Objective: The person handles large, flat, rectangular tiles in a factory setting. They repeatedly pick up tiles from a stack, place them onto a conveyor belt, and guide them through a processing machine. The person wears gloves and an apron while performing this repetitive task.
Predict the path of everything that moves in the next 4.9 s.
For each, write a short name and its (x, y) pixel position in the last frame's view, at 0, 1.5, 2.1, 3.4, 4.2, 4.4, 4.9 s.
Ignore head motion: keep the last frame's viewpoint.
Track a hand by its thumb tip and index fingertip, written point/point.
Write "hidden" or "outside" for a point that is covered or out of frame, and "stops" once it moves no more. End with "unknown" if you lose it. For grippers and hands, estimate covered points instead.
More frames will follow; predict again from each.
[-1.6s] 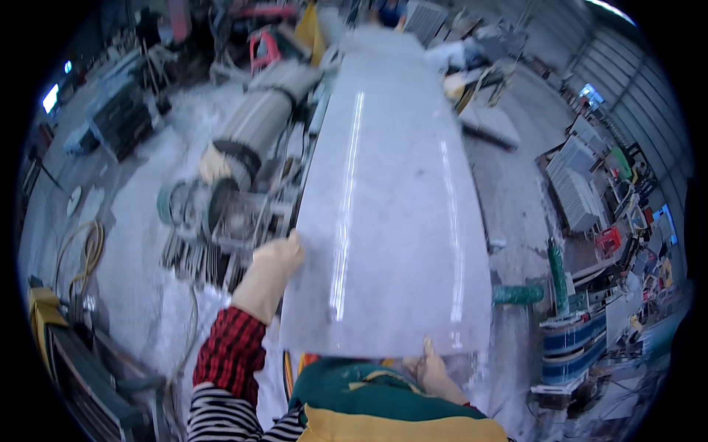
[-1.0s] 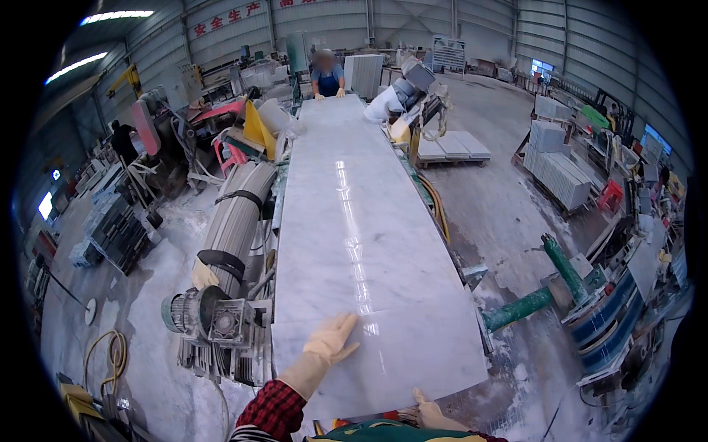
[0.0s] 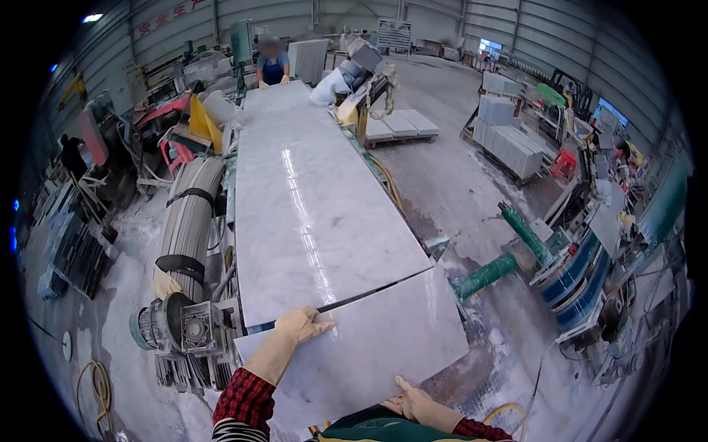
white marble tile: (360, 348) (554, 311) (555, 304) (591, 267) (595, 256) stops
left hand: (329, 326)/(311, 320) (539, 284)/(524, 291) (535, 281)/(529, 289) (563, 296)/(572, 290) (574, 280)/(581, 275) stops
right hand: (397, 376)/(388, 380) (574, 318)/(568, 323) (547, 362)/(532, 367) (574, 302)/(581, 297) (581, 290)/(587, 282) stops

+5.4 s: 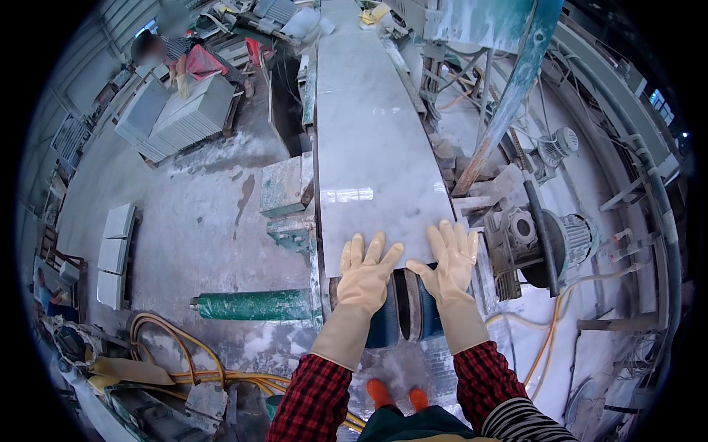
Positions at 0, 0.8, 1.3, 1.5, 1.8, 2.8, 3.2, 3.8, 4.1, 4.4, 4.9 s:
white marble tile: (379, 179) (370, 168) (363, 160) (365, 169) (358, 168) (382, 164) (391, 167) (372, 163) stops
left hand: (387, 269)/(398, 246) (388, 255)/(389, 246) (386, 242)/(384, 227) (397, 245)/(396, 229) (399, 249)/(393, 225) (327, 425)/(304, 412) outside/(301, 435) outside outside outside outside
right hand: (413, 264)/(432, 231) (413, 250)/(419, 217) (423, 240)/(422, 210) (420, 236)/(419, 207) (418, 232)/(418, 204) (394, 223)/(398, 198) (332, 253)/(331, 220) (432, 257)/(447, 229) (436, 298)/(450, 269) (435, 299)/(450, 268) (427, 323)/(436, 306)

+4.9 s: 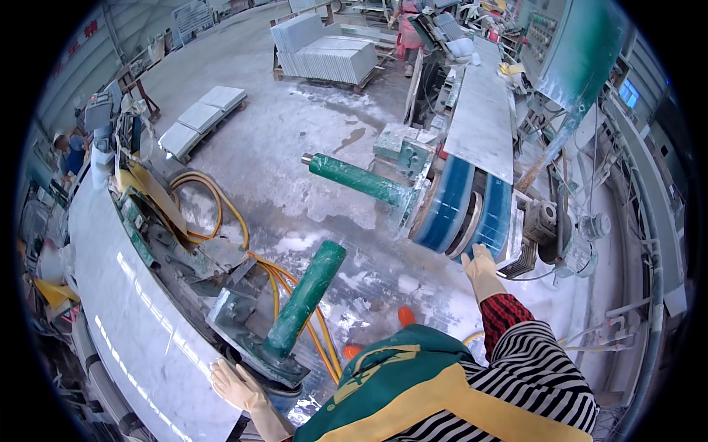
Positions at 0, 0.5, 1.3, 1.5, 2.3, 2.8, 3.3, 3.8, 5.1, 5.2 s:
white marble tile: (174, 378) (174, 378) (174, 378) (174, 378) (209, 404) (172, 386) (173, 390) (177, 398) stops
left hand: (238, 367)/(219, 361) (249, 377)/(229, 368) (247, 418)/(222, 405) (239, 430)/(214, 415) (218, 440)/(207, 425) outside/(171, 428) outside/(170, 432) outside/(179, 431) outside outside
right hand: (464, 256)/(474, 249) (457, 292)/(463, 282) (459, 346)/(463, 336) (456, 351)/(461, 343) (395, 371)/(402, 361) (404, 367)/(410, 365) (372, 363)/(373, 362) outside/(217, 430) (198, 400)/(216, 415) (195, 399)/(213, 415)

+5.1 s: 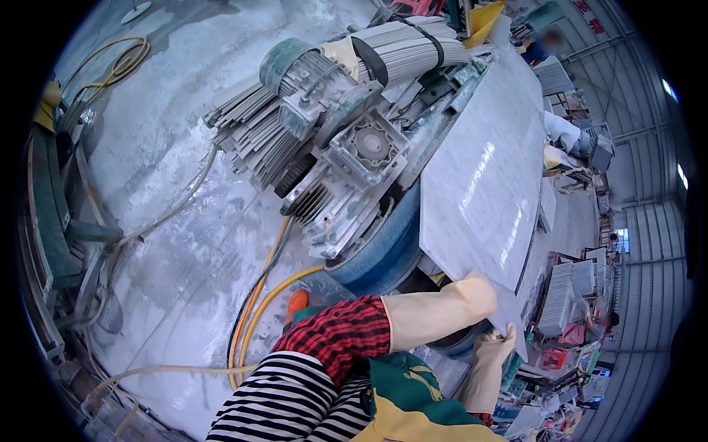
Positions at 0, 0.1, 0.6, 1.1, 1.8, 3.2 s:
white marble tile: (469, 245) (472, 248) (467, 250) (434, 274) (441, 290) (491, 413)
left hand: (472, 310)/(473, 307) (474, 311)/(475, 309) (468, 316)/(472, 313) (405, 322)/(432, 315) (435, 240)/(441, 220) (492, 384)/(480, 380)
right hand: (514, 324)/(499, 334) (517, 323)/(502, 333) (518, 326)/(502, 321) (444, 334)/(436, 327) (399, 324)/(380, 320) (478, 428)/(473, 422)

